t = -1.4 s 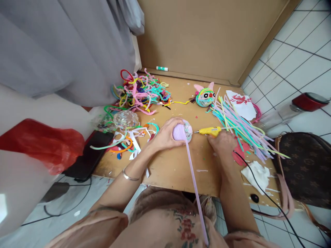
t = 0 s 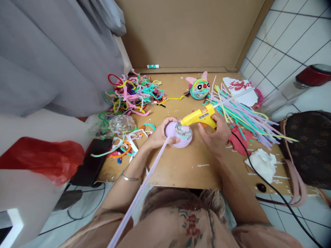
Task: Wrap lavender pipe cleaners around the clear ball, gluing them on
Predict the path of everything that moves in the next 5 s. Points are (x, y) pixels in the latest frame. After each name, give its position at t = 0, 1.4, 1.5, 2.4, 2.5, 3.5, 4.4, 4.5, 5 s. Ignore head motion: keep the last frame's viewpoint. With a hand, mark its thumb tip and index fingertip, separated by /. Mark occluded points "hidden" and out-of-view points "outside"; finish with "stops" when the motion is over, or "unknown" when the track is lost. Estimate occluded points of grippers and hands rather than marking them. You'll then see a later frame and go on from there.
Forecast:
long lavender pipe cleaner: (144, 185) (150, 185) (148, 185) (158, 185) (157, 185) (234, 155) (228, 170) (228, 171) (226, 172)
yellow hot glue gun: (201, 116) (200, 117) (200, 117) (207, 114) (208, 118) (209, 125) stops
right hand: (200, 123)/(208, 117) (201, 124)/(207, 118) (201, 123)/(207, 118) (205, 121)/(211, 119) (207, 123)/(214, 120) (183, 133)/(178, 133) (183, 135)/(180, 134) stops

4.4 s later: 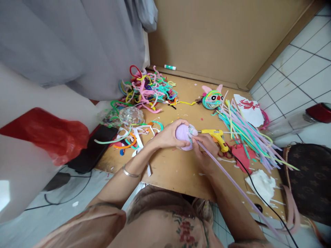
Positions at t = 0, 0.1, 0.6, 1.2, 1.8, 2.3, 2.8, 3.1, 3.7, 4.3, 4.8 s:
long lavender pipe cleaner: (235, 185) (236, 186) (233, 187) (229, 190) (234, 192) (236, 195) (242, 192) (246, 195) (246, 191) (246, 190) (244, 190)
left hand: (187, 144)/(188, 127) (188, 144)/(188, 127) (189, 142)/(189, 127) (187, 137)/(189, 129) stops

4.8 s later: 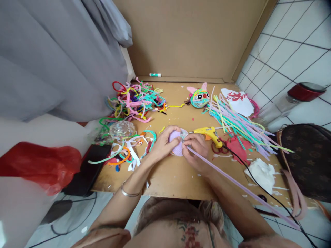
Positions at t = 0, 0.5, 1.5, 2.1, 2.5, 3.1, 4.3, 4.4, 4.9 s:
long lavender pipe cleaner: (238, 184) (236, 181) (241, 186) (241, 187) (241, 187) (240, 188) (234, 186) (233, 187) (223, 183)

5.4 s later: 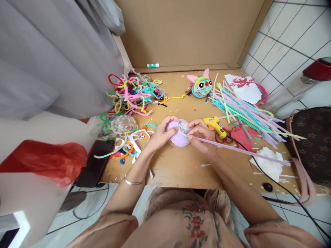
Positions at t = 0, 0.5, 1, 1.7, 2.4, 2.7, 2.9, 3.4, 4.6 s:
long lavender pipe cleaner: (237, 149) (235, 142) (237, 141) (238, 152) (235, 139) (235, 141) (235, 141) (232, 142) (231, 137)
right hand: (188, 135)/(189, 138) (187, 136)/(187, 139) (187, 137)/(188, 140) (186, 136)/(188, 138) (190, 135)/(191, 130) stops

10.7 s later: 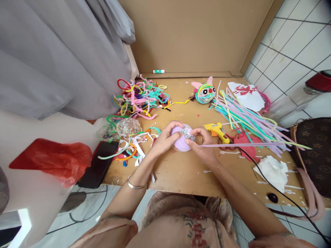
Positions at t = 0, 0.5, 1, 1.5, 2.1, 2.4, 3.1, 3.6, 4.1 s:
left hand: (180, 134)/(182, 129) (180, 133)/(183, 128) (180, 132)/(183, 128) (179, 132)/(183, 125) (178, 127)/(183, 126) (179, 126)/(183, 125) (180, 131)/(181, 125) (183, 130)/(184, 129) (184, 134)/(187, 132)

